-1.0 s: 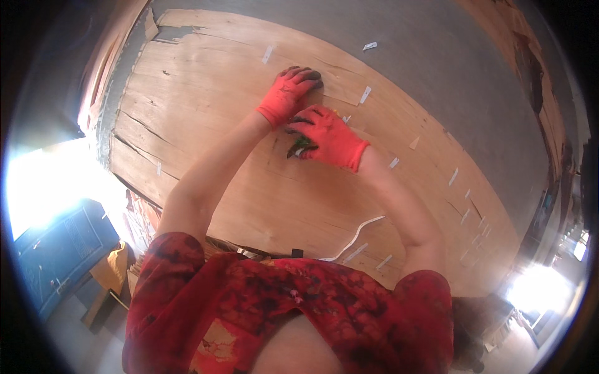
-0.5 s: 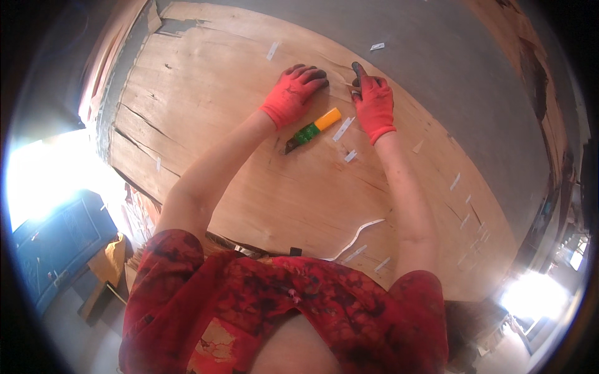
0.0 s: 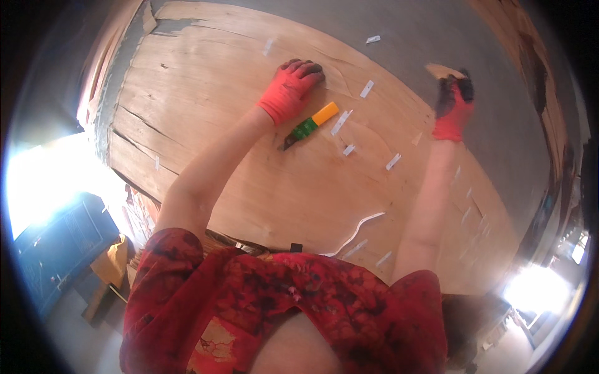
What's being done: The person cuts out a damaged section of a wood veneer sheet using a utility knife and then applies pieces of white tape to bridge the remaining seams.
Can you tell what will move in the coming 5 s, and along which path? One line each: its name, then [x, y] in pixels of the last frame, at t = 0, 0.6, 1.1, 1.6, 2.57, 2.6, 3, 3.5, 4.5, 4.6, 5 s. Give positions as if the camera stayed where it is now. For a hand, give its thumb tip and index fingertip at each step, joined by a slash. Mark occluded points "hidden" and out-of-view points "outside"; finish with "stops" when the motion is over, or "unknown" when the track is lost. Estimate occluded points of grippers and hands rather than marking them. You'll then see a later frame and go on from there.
small triangular veneer scrap: [443, 72] [467, 104] stops
long white perforated tape strip: [354, 235] [354, 235] [350, 240] [347, 236] [308, 195] [307, 194] [293, 186] [306, 174] [280, 128] stops
left hand: [308, 86]/[320, 75] [302, 83]/[316, 70] [301, 72]/[314, 64] [305, 70]/[318, 64] [346, 148]/[347, 152] [345, 146]/[346, 151] [311, 130]/[317, 145] [314, 113]/[342, 115] [296, 99]/[299, 105] stops
right hand: [446, 76]/[451, 67] [442, 188]/[443, 180] [373, 210]/[375, 219] [382, 211]/[383, 206] [382, 134]/[377, 129] [382, 131]/[377, 126] [345, 145]/[337, 113] [350, 111]/[345, 106] [317, 60]/[321, 60] [315, 60]/[320, 60] [311, 65]/[320, 47]

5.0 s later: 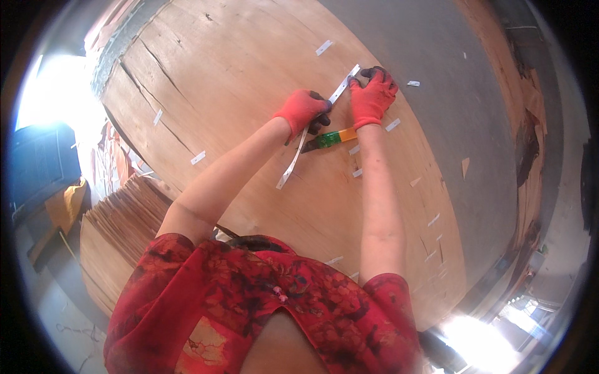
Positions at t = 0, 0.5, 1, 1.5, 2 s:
right hand: [352, 81]/[368, 69] [362, 90]/[357, 73] [361, 99]/[360, 68] [357, 99]/[368, 66] [354, 97]/[365, 69]

